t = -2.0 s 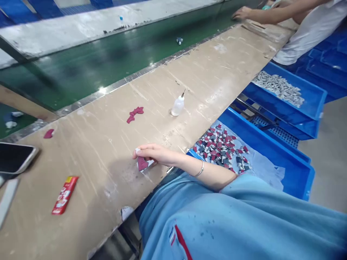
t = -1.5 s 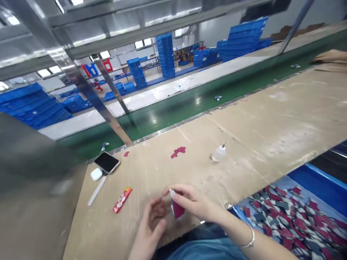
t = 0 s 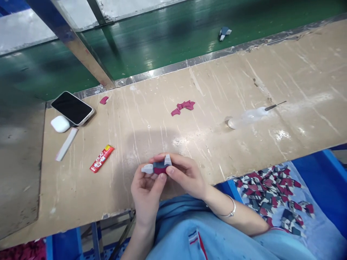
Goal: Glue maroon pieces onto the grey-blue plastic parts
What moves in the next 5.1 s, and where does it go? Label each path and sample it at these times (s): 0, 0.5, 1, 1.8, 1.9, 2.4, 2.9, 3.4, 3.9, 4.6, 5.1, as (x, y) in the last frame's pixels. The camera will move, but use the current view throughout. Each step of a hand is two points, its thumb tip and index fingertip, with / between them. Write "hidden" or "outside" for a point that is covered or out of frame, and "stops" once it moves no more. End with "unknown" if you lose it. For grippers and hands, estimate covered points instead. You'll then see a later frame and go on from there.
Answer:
grey-blue plastic part with maroon panel: (158, 167) (197, 159) (280, 137) stops
grey-blue plastic part: (224, 32) (224, 32) (224, 32) (149, 61) (142, 78) (184, 177) (184, 175) (193, 176) (165, 168) (157, 162) (157, 162)
clear glue bottle with needle tip: (248, 118) (248, 118) (248, 118) (248, 118) (248, 118) (248, 118) (248, 118) (248, 118) (253, 115) (195, 153) (194, 161)
left hand: (164, 170)/(157, 168) (168, 163)/(156, 154) (155, 154)/(151, 151) (149, 164)/(152, 160) (149, 163)/(147, 156) (170, 173)/(165, 159) unknown
right hand: (166, 170)/(147, 159) (202, 162)/(196, 150) (239, 121)/(231, 104) (153, 65)/(153, 73) (147, 81)/(150, 87) (164, 167)/(168, 155) (159, 165)/(161, 149) (170, 176)/(161, 142) (274, 99)/(234, 113) (183, 159)/(180, 148) (182, 170)/(178, 154)

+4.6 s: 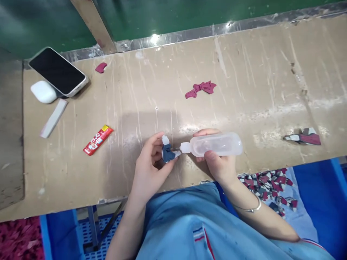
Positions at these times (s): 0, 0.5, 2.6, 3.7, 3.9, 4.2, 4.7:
clear glue bottle with needle tip: (214, 145) (217, 155) (228, 164) (284, 100) (280, 102) stops
small maroon piece: (191, 94) (191, 94) (191, 94) (191, 94) (191, 94) (191, 94) (188, 103)
right hand: (203, 151)/(194, 137) (201, 164)/(194, 144) (204, 174)/(195, 147) (294, 87)/(261, 102) (271, 100)/(211, 111) (191, 89)/(184, 92) (186, 105)/(184, 110)

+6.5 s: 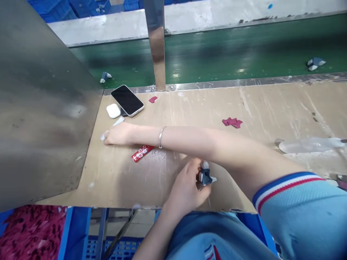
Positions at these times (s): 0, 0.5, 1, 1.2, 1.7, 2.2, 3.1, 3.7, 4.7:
grey-blue plastic part: (205, 176) (207, 176) (199, 171) (200, 172) (198, 170) (195, 171) (194, 167) (199, 170) (201, 169)
grey-blue plastic part: (315, 64) (315, 64) (315, 64) (315, 64) (315, 64) (315, 64) (190, 117) (191, 115) (191, 115)
small maroon piece: (131, 141) (155, 149) (187, 160) (202, 165) (205, 170) (196, 172) (195, 168) (202, 172) (205, 170)
left hand: (207, 185)/(207, 168) (205, 186)/(208, 164) (206, 179)/(196, 155) (206, 178)/(195, 155) (202, 180)/(196, 156) (201, 172)/(190, 158) (202, 171)/(190, 154) (206, 174)/(193, 154) (209, 175)/(200, 153)
right hand: (110, 138)/(112, 145) (126, 139)/(128, 141) (151, 131)/(147, 139) (210, 171)/(196, 173) (209, 180)/(199, 181) (222, 137)/(213, 141) (188, 132)/(185, 115) (206, 177)/(199, 173) (208, 177)/(201, 173)

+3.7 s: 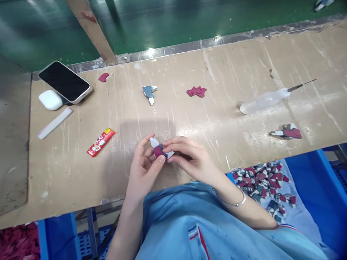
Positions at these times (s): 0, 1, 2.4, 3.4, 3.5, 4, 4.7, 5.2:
grey-blue plastic part: (159, 151) (162, 150) (166, 151) (222, 145) (247, 141) hidden hidden hidden
grey-blue plastic part: (324, 4) (324, 4) (324, 4) (324, 4) (324, 4) (324, 4) outside (151, 155)
clear glue bottle with needle tip: (264, 101) (264, 101) (264, 101) (264, 101) (264, 101) (264, 101) (264, 101) (252, 101)
small maroon piece: (158, 152) (162, 150) (170, 154) (230, 151) hidden hidden hidden hidden
left hand: (166, 154)/(155, 135) (169, 154)/(161, 132) (175, 157)/(159, 143) (149, 149)/(129, 127) (124, 141)/(110, 124) (163, 62)/(164, 51) (152, 57)/(148, 41) (150, 158)/(148, 149)
right hand: (166, 157)/(159, 154) (170, 156)/(162, 154) (166, 153)/(151, 149) (224, 139)/(204, 134) (246, 137)/(234, 129) (272, 121)/(250, 120) (311, 101)/(252, 107) (265, 79)/(247, 107)

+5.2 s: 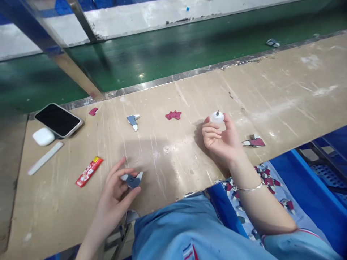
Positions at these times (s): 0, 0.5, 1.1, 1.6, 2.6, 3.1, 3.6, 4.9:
grey-blue plastic part: (133, 181) (148, 181) (148, 170) (145, 173) (145, 173) (145, 172) (145, 173) hidden
clear glue bottle with needle tip: (217, 121) (183, 151) (188, 153) (180, 167) hidden hidden (190, 181) (220, 124)
left hand: (137, 182)/(135, 172) (153, 183)/(153, 162) (157, 175)/(150, 155) (156, 175)/(147, 159) (150, 179)/(148, 158) stops
right hand: (217, 108)/(212, 128) (173, 155)/(172, 154) (174, 158)/(175, 151) (161, 173)/(169, 163) unknown

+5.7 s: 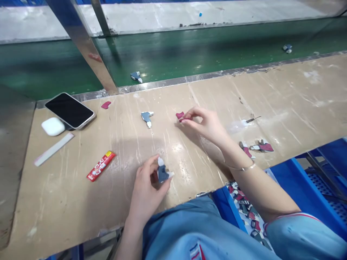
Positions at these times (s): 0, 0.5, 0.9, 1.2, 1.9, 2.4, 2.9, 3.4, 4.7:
grey-blue plastic part: (163, 173) (163, 171) (163, 171) (164, 172) (160, 172) (159, 171) (158, 170) (166, 168) (188, 162)
small maroon piece: (183, 118) (164, 170) (163, 171) (164, 171) (161, 175) (158, 173) (157, 172) (165, 173) (188, 166)
left hand: (166, 176)/(159, 158) (165, 177)/(160, 157) (164, 178)/(160, 158) (163, 177)/(159, 158) (166, 181)/(155, 158) (165, 175)/(155, 157) (160, 174)/(152, 154) (168, 173)/(160, 163) (178, 162)/(170, 159)
right hand: (180, 123)/(184, 124) (172, 178)/(165, 179) (171, 180)/(164, 181) (172, 181)/(165, 181) (169, 182)/(164, 185) (166, 178)/(173, 175) (164, 177)/(172, 175) (167, 173)/(169, 155) (187, 168)/(183, 148)

